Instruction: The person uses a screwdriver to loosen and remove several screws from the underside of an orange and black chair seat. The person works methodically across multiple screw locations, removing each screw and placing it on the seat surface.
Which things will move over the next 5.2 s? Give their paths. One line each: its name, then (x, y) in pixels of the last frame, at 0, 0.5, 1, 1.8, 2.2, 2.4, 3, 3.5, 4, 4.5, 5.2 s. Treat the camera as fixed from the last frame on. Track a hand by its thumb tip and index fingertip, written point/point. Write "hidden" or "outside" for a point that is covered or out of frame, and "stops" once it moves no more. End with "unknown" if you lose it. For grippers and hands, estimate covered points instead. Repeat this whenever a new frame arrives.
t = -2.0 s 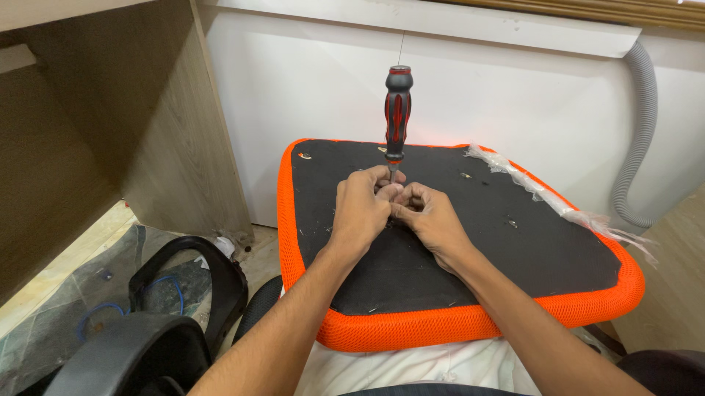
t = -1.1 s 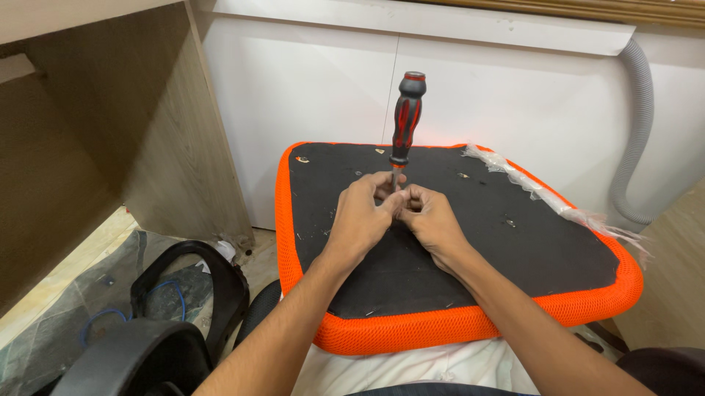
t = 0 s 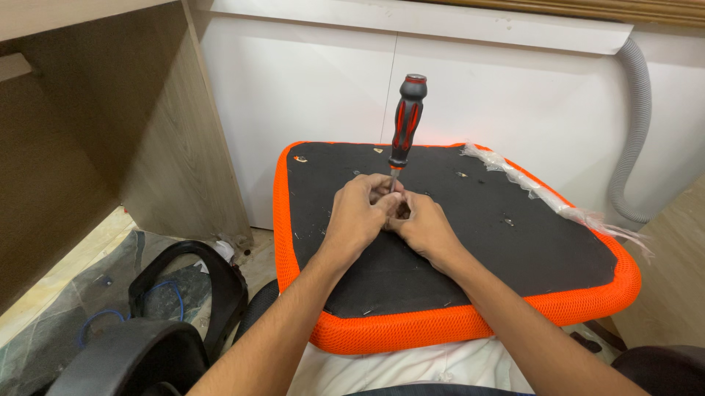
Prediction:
red and black screwdriver: (401, 146) (384, 145) (386, 144) (382, 147) (375, 146) (388, 147) (422, 151) (401, 148) (395, 146) stops
left hand: (395, 195)/(399, 190) (388, 193)/(392, 189) (387, 193)/(390, 186) (384, 195)/(391, 189) (383, 193)/(388, 189) (384, 194)/(395, 189) (392, 211)/(393, 206) (384, 209)/(389, 206) (386, 209)/(391, 215) (384, 208)/(389, 214) (380, 208)/(387, 216)
right hand: (381, 220)/(385, 213) (378, 218)/(385, 219) (380, 220)/(391, 226) (381, 217)/(384, 222) (379, 218)/(385, 223) (394, 196)/(392, 183) (396, 184)/(394, 191) (383, 182)/(388, 189) (389, 129)/(378, 128) (381, 136)/(375, 136) (379, 132)/(377, 126)

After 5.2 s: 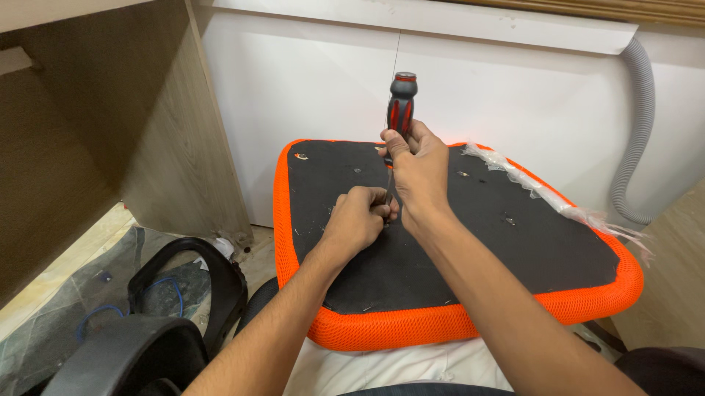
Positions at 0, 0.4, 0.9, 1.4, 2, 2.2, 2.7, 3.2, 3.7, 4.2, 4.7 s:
red and black screwdriver: (397, 142) (394, 141) (386, 140) (388, 142) (386, 140) (390, 141) (392, 136) (526, 184) (552, 194) (562, 199) (585, 226)
orange and black chair seat: (438, 230) (438, 230) (438, 230) (438, 230) (438, 230) (438, 230) (438, 230) (438, 230) (441, 225) (432, 214) (432, 211)
left hand: (385, 208)/(392, 215) (386, 205)/(396, 212) (382, 207)/(392, 213) (382, 210)/(393, 213) (380, 205)/(393, 212) (380, 208)/(392, 213) (385, 208)/(390, 206) (351, 207)/(346, 186) (326, 184)/(298, 165) (310, 172)/(281, 166) (312, 180)/(271, 165)
right hand: (386, 130)/(383, 125) (390, 128)/(379, 123) (380, 131)/(370, 125) (384, 131)/(371, 128) (375, 131)/(368, 126) (382, 133)/(374, 129) (379, 128)/(378, 123) (505, 193)/(527, 196) (529, 207)/(545, 207) (538, 212)/(553, 214) (557, 234)/(576, 242)

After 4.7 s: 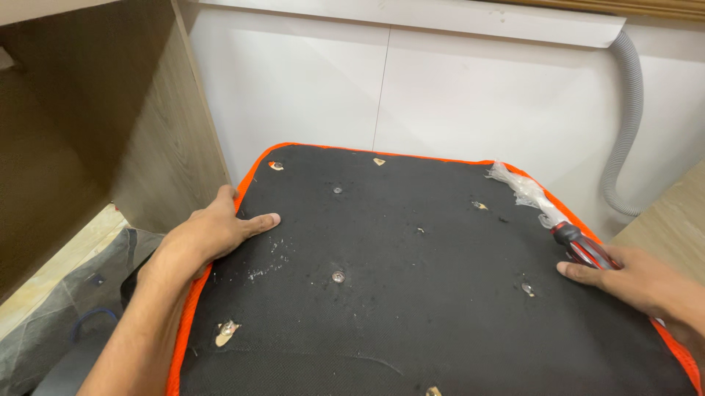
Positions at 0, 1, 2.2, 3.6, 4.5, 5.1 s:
red and black screwdriver: (596, 259) (578, 183) (500, 180) (523, 128) (531, 128) (508, 119)
orange and black chair seat: (419, 280) (409, 273) (414, 263) (408, 267) stops
left hand: (280, 219)/(234, 198) (389, 212)/(381, 198) (390, 209)/(383, 191) (399, 214)/(397, 194) stops
right hand: (564, 269)/(585, 274) (544, 165)/(546, 174) (503, 167)/(496, 167) (520, 130)/(504, 134) (535, 130)/(517, 124) (512, 124)/(494, 122)

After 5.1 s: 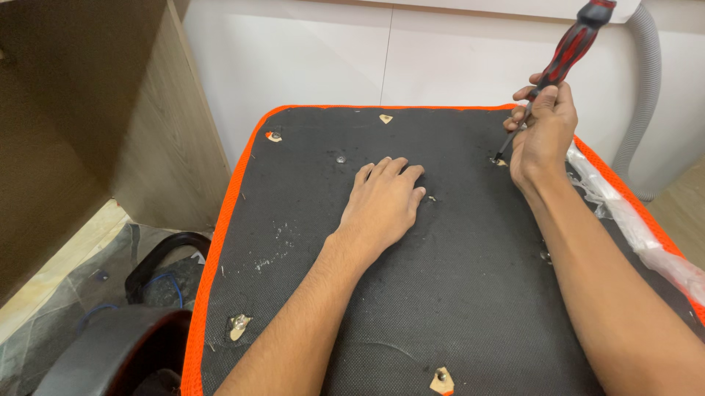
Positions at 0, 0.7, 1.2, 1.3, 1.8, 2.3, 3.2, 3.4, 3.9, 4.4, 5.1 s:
red and black screwdriver: (550, 77) (535, 75) (548, 81) (546, 81) (551, 82) (544, 80) (538, 76) (533, 76) (553, 75) (547, 79) (541, 75)
right hand: (554, 83)/(531, 82) (530, 71)/(521, 70) (568, 71)/(534, 87) (573, 70)/(532, 88) (581, 77)/(539, 88) (568, 75)/(535, 89) (548, 75)/(524, 85) (553, 75)/(533, 92) (559, 82)/(541, 87) (554, 81)/(537, 85) (547, 79)/(523, 85)

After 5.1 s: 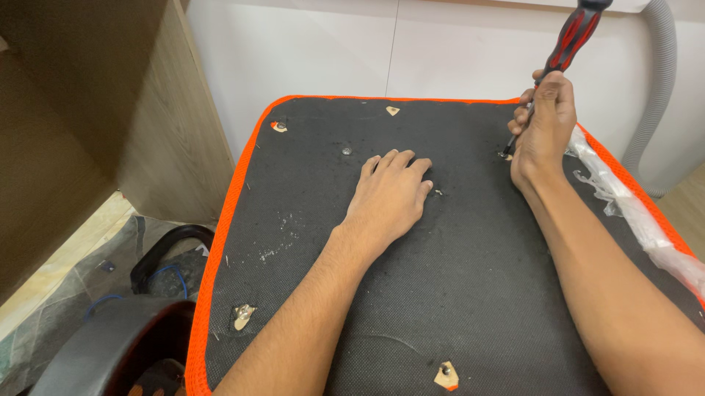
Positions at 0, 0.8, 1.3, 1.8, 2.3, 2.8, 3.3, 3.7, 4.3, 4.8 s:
red and black screwdriver: (553, 69) (541, 74) (536, 73) (551, 73) (567, 75) (571, 76) (565, 75) (577, 78) (573, 79) (570, 78)
right hand: (559, 74)/(534, 79) (537, 87)/(525, 100) (519, 103)/(506, 110) (518, 111)/(524, 115) (527, 112)/(518, 116) (523, 121)/(518, 119) (516, 118)/(517, 119) (528, 123)/(525, 110) (523, 128)/(522, 113) (519, 128)/(522, 118)

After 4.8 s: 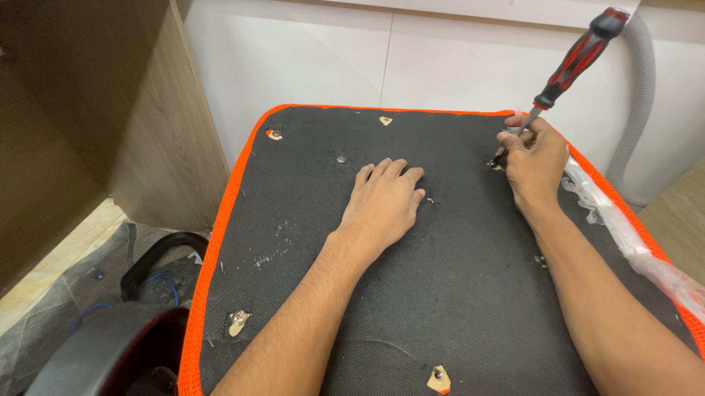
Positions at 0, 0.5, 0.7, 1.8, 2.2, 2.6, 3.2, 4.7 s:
red and black screwdriver: (552, 90) (561, 93) (553, 90) (553, 85) (543, 83) (460, 107) (421, 129) (432, 202)
right hand: (506, 137)/(509, 127) (508, 129)/(507, 130) (509, 132)/(509, 124) (511, 130)/(509, 130) (511, 132)/(504, 131) (466, 153)/(448, 149) (485, 156)/(503, 150) (496, 162)/(485, 152)

